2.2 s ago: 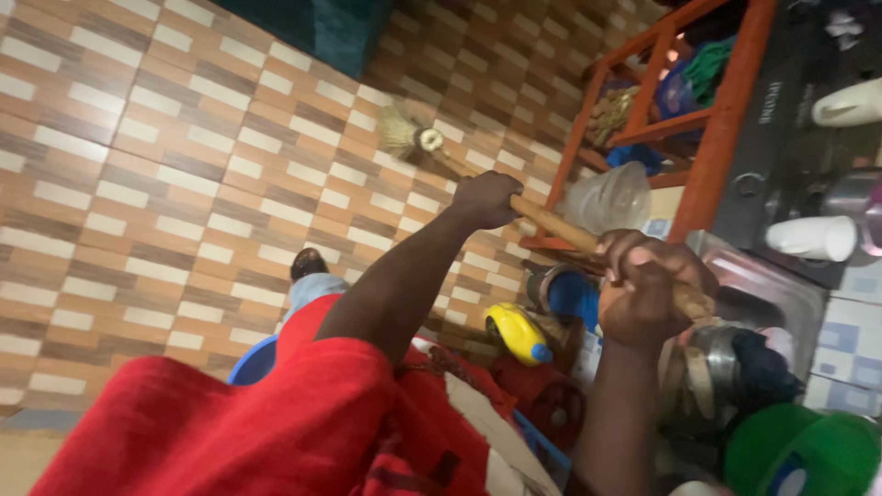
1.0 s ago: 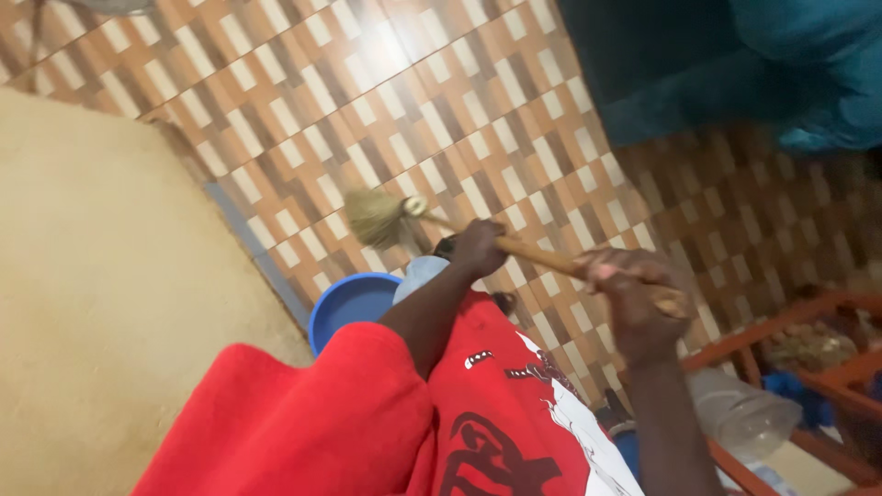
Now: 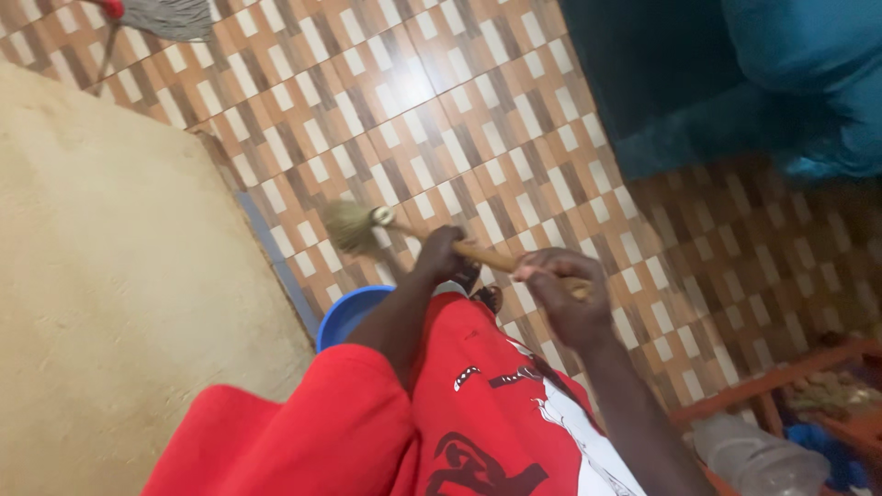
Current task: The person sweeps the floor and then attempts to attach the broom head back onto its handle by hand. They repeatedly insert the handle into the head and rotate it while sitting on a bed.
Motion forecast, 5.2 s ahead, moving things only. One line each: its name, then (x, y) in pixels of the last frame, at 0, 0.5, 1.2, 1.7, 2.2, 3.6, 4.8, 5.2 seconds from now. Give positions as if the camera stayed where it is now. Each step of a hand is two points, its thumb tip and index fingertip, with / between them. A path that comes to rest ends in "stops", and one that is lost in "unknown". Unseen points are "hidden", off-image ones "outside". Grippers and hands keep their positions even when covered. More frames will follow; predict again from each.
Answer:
straw broom with wooden handle: (462, 249) (564, 234) (342, 148) (402, 87) (276, 109) (299, 75) (229, 15) (390, 51)
left hand: (472, 255)/(462, 246) (561, 235)/(553, 235) (381, 164)/(370, 174) (439, 106)/(427, 119) (316, 128)/(307, 143) (346, 104)/(331, 109) (277, 57)/(261, 62) (428, 104)/(424, 106)
right hand: (528, 271)/(532, 289) (740, 262)/(738, 302) (361, 121)/(362, 142) (483, 62)/(478, 101) (299, 80)/(302, 98) (290, 58)/(285, 69) outside (359, 31)/(355, 43)

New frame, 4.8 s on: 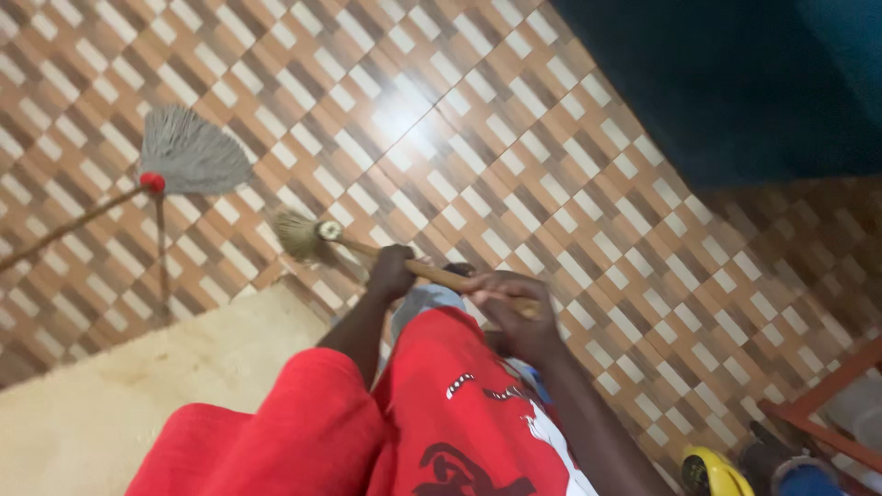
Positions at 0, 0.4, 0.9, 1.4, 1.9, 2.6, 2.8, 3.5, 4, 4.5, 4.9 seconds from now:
straw broom with wooden handle: (418, 267) (624, 284) (575, 272) (578, 264) (706, 392) (555, 274) (656, 336) (601, 339) (660, 387) (791, 483) (651, 261)
left hand: (429, 258)/(412, 265) (623, 283)/(609, 278) (557, 277)/(547, 266) (562, 262)/(554, 256) (668, 385)/(665, 369) (532, 279)/(532, 268) (620, 331)/(629, 323) (579, 344)/(577, 320) (622, 378)/(614, 368) (742, 471)/(736, 451) (609, 263)/(607, 257)
right hand: (479, 296)/(487, 309) (741, 388)/(734, 395) (714, 362)/(714, 367) (664, 344)/(662, 348) outside (657, 345)/(652, 352) (812, 445)/(778, 472) (743, 446)/(754, 458) outside outside (773, 347)/(766, 352)

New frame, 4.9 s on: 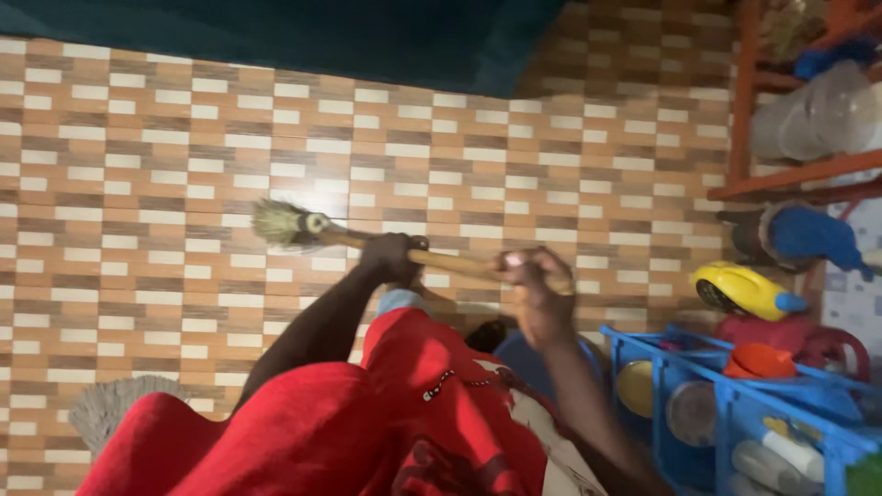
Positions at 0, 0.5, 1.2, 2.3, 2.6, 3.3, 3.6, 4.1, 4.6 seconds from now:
straw broom with wooden handle: (419, 256) (391, 167) (439, 138) (595, 157) (500, 179) (533, 179) (643, 189) (546, 204) (687, 146)
left hand: (419, 268)/(419, 260) (403, 195)/(405, 177) (444, 163)/(439, 159) (586, 182)/(592, 171) (495, 202)/(493, 197) (539, 207)/(540, 204) (635, 212)/(635, 208) (535, 218)/(521, 218) (653, 172)/(650, 170)
right hand: (517, 263)/(515, 271) (440, 154)/(429, 156) (572, 122)/(580, 124) (670, 173)/(666, 184) (634, 187)/(641, 188) (608, 186)/(602, 188) (735, 232)/(732, 249) (706, 195)/(688, 220) (825, 125)/(820, 148)

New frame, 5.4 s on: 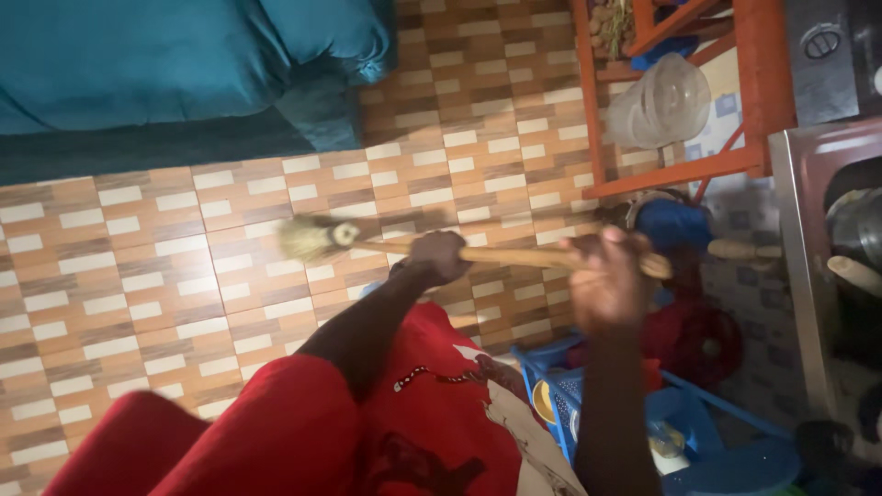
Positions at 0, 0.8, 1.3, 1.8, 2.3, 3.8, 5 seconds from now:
straw broom with wooden handle: (471, 254) (600, 254) (462, 303) (527, 325) (513, 370) outside outside
left hand: (475, 264)/(460, 255) (598, 255)/(580, 246) (462, 303)/(452, 292) (518, 310)/(512, 305) (510, 365)/(508, 347) outside outside
right hand: (615, 237)/(623, 245) (671, 325)/(660, 332) (595, 306)/(596, 306) (627, 403)/(619, 411) (663, 447)/(660, 476) outside outside

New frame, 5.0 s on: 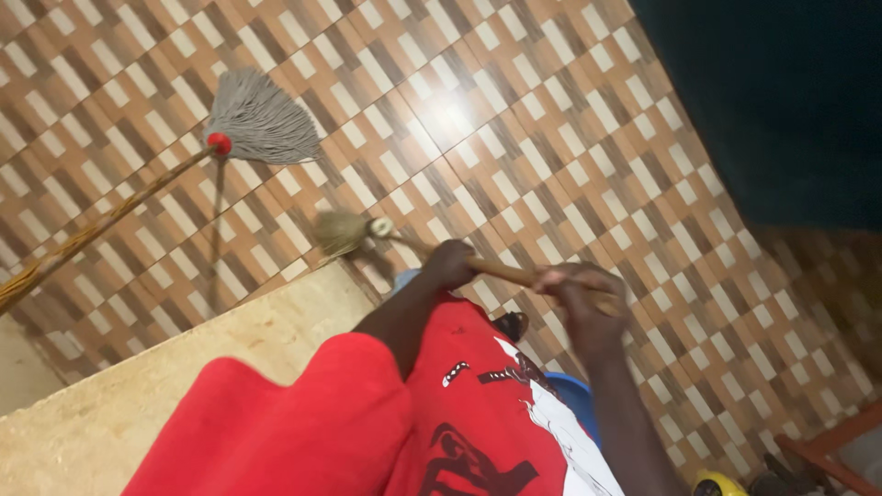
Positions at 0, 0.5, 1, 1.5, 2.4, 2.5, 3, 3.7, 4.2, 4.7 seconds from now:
straw broom with wooden handle: (480, 265) (600, 243) (421, 248) (605, 216) (559, 237) (607, 260) (620, 286) (627, 285) (658, 316) (569, 302)
left hand: (480, 269)/(476, 267) (599, 250)/(590, 244) (433, 247)/(419, 252) (617, 216)/(589, 219) (554, 240)/(544, 237) (594, 263)/(586, 258) (601, 286)/(591, 282) (621, 277)/(601, 273) (639, 311)/(626, 304) (565, 293)/(549, 291)
right hand: (554, 276)/(550, 286) (790, 291)/(769, 344) (477, 254)/(485, 268) (711, 287)/(707, 323) (640, 292)/(632, 301) (699, 336)/(693, 342) (780, 377)/(774, 396) (735, 370)/(744, 376) (847, 412)/(832, 446) (681, 347)/(685, 369)

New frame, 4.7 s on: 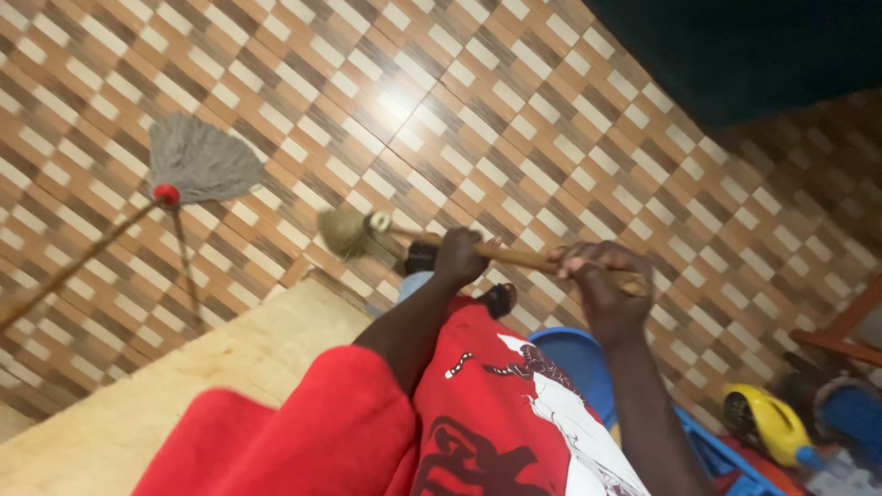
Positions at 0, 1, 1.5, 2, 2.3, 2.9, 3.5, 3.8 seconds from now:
straw broom with wooden handle: (488, 251) (523, 300) (676, 255) (570, 198) (453, 134) (647, 196) (485, 116) (485, 122)
left hand: (498, 245)/(484, 248) (521, 291)/(514, 289) (659, 251)/(651, 242) (556, 209)/(550, 203) (449, 171)/(440, 159) (627, 226)/(619, 223) (475, 142)/(468, 137) (480, 146)/(474, 139)
right hand: (576, 262)/(583, 282) (640, 304)/(657, 326) (849, 348)/(837, 381) (742, 234)/(728, 267) (546, 139)/(540, 162) (754, 250)/(726, 284) (596, 144)/(593, 158) (563, 141)/(559, 153)

